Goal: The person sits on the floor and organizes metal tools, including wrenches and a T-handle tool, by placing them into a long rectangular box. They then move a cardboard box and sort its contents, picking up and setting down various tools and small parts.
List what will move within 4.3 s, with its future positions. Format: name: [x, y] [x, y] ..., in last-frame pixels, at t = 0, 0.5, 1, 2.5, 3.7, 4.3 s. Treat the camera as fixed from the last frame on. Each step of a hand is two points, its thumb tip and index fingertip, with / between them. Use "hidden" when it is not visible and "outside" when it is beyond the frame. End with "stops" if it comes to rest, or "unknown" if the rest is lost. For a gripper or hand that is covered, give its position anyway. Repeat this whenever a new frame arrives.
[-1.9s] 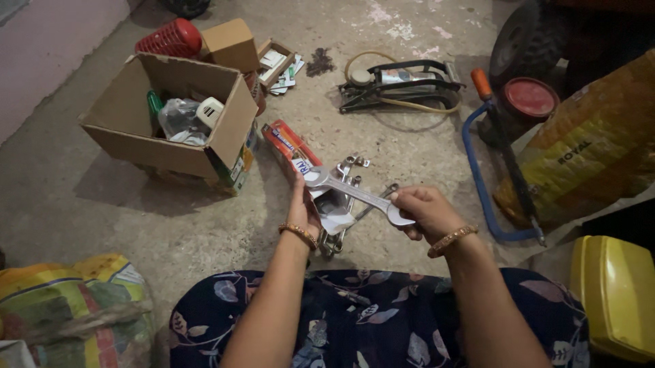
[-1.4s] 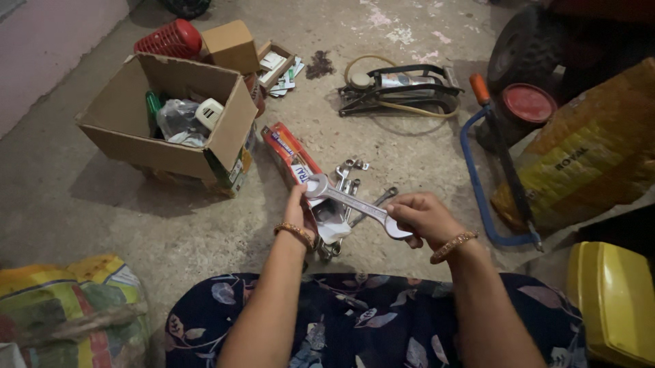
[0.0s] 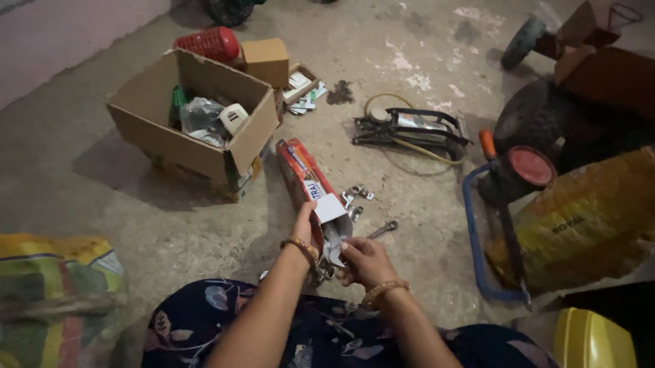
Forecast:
slim silver ring wrench: [354, 217] hidden hidden [351, 236] [371, 242] [329, 245]
left hand: [315, 202]/[333, 200] [311, 200]/[329, 203] [315, 201]/[321, 200] [294, 190]/[312, 192] [302, 191]/[320, 193] [310, 194]/[326, 198]
right hand: [344, 245]/[338, 246] [342, 233]/[345, 227] [337, 222]/[350, 220] [331, 260]/[342, 260] [421, 241]/[414, 251] [326, 253]/[326, 240]

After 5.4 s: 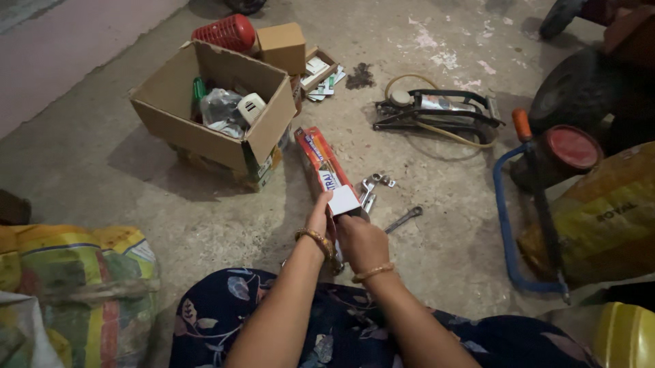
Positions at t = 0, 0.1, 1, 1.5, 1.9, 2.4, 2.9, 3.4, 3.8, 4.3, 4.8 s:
long offset ring wrench: hidden hidden hidden [411, 208] [400, 215] [355, 209] [334, 212] hidden hidden hidden hidden
left hand: [328, 191]/[345, 193] [329, 190]/[343, 193] [307, 176]/[326, 180] [310, 176]/[328, 176] [311, 177]/[330, 176] [311, 176]/[332, 178] [315, 179]/[335, 182] [312, 178]/[332, 181] [312, 180]/[330, 185] [309, 177]/[331, 180] [307, 173]/[325, 177]
right hand: [338, 225]/[339, 223] [352, 214]/[354, 212] [350, 257]/[351, 254] [477, 208]/[462, 214] [479, 214]/[464, 223] [390, 222]/[379, 233] [334, 226]/[333, 220] [322, 210]/[333, 197] [324, 214]/[331, 204] [388, 198]/[387, 200] [291, 243]/[291, 232]

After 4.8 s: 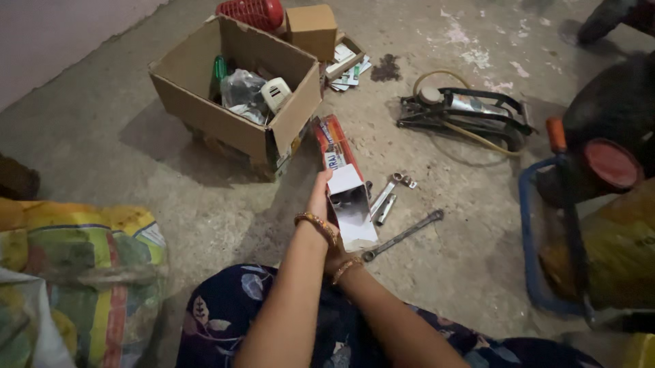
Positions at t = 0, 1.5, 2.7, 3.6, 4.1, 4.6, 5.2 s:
long red and white carton: [341, 172] [346, 172] [350, 177] [350, 175] [352, 178] [355, 176] [361, 174]
large gray open-end wrench: hidden [445, 234] [392, 250] [397, 227] [391, 235] [382, 238] [387, 229]
left hand: [330, 168]/[347, 174] [340, 170]/[359, 174] [351, 183]/[366, 185] [351, 184]/[369, 186] [354, 187]/[371, 190] [352, 182]/[374, 189] [342, 179]/[372, 194]
right hand: [304, 238]/[305, 226] [447, 200]/[442, 198] [386, 236]/[378, 242] [398, 233]/[391, 218] [398, 238]/[387, 234] [387, 242]/[378, 233] [389, 234]/[385, 223]

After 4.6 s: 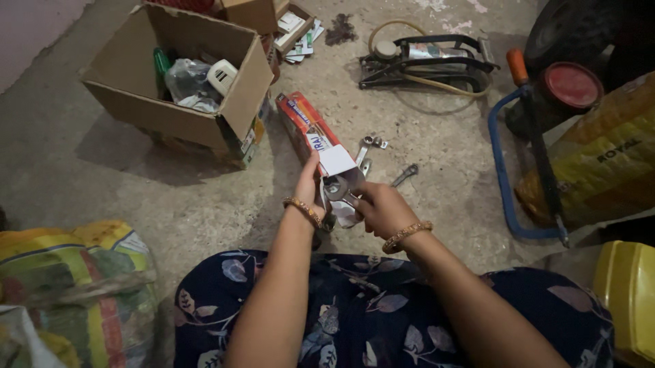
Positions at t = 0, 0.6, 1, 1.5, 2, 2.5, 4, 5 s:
long red and white carton: [317, 144] [322, 140] [319, 135] [314, 138] [316, 140] [318, 139] [312, 132] [315, 140]
large gray open-end wrench: [353, 200] [355, 190] [348, 192] [346, 198] [350, 200] [362, 195] [350, 172] hidden
left hand: [315, 151]/[340, 153] [303, 150]/[338, 159] [317, 151]/[334, 158] [308, 154]/[331, 155] [322, 156]/[338, 158] [334, 162]/[338, 159] [320, 146]/[339, 153] [319, 155]/[332, 155]
right hand: [358, 203]/[350, 196] [358, 194]/[353, 185] [352, 195]/[359, 161] [354, 203]/[348, 156] [354, 201]/[340, 165] [369, 198]/[355, 174] [361, 186]/[358, 151] [339, 171]/[347, 165]

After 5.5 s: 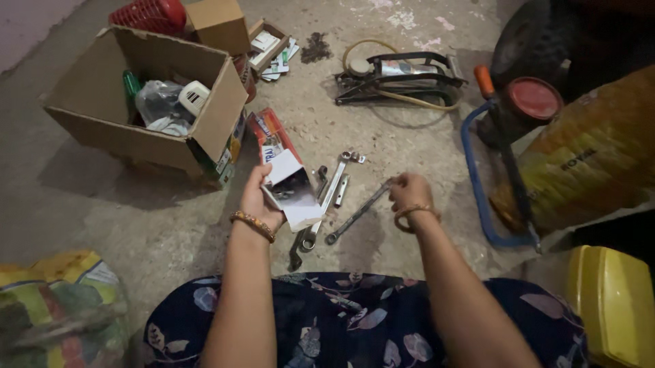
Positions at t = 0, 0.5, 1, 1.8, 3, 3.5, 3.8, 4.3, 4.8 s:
long red and white carton: [280, 164] [283, 161] [283, 158] [290, 156] [288, 156] [291, 158] stops
dull gray ring wrench: [360, 213] [356, 215] [345, 214] [299, 209] [293, 209] hidden hidden hidden hidden
long shiny ring wrench: [329, 199] [329, 199] [329, 199] [329, 199] [329, 199] [329, 199] [321, 209] [331, 186] [340, 198]
left hand: [269, 165]/[285, 161] [272, 165]/[287, 159] [268, 158]/[287, 153] [282, 159]/[299, 155] [288, 161]/[307, 159] [283, 162]/[298, 157] [287, 165]/[300, 161] [291, 167]/[304, 164] [291, 169]/[304, 165]
right hand: [395, 186]/[390, 185] [384, 209]/[380, 193] [454, 170]/[457, 157] [333, 202]/[339, 191] [332, 201]/[325, 178] [336, 212]/[333, 193] [309, 249]/[311, 228] [319, 227]/[326, 219] [365, 194]/[367, 207]

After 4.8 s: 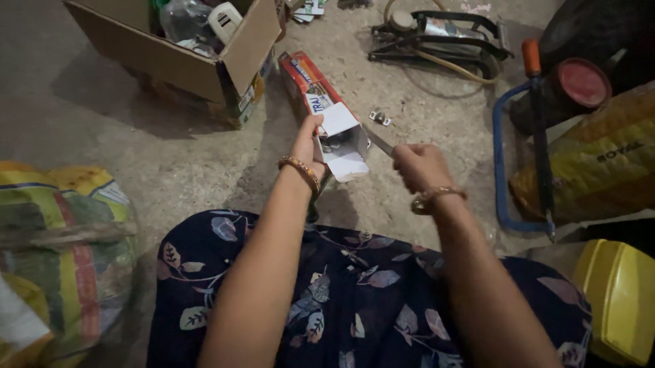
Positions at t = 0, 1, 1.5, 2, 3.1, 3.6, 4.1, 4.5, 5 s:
long red and white carton: [322, 110] [318, 102] [318, 100] [319, 98] [318, 84] [320, 98] stops
long shiny ring wrench: [382, 144] [414, 127] [397, 105] [399, 67] hidden [580, 6] hidden hidden hidden
dark offset ring wrench: [315, 202] [315, 202] [315, 202] [315, 202] [315, 202] [315, 202] [315, 202] [321, 180] [345, 168]
left hand: [320, 115]/[333, 114] [305, 108]/[326, 105] [304, 103]/[327, 98] [304, 99]/[327, 97] [304, 65]/[328, 58] [309, 94]/[330, 94] [307, 98]/[330, 95] [310, 99]/[329, 102] [310, 101]/[330, 105]
right hand: [397, 152]/[395, 166] [491, 129]/[478, 158] [437, 132]/[432, 151] [414, 144]/[402, 167] [433, 136]/[423, 151] [347, 127]/[361, 126] [371, 121]/[377, 118] [316, 197]/[322, 176] [330, 179]/[339, 169]

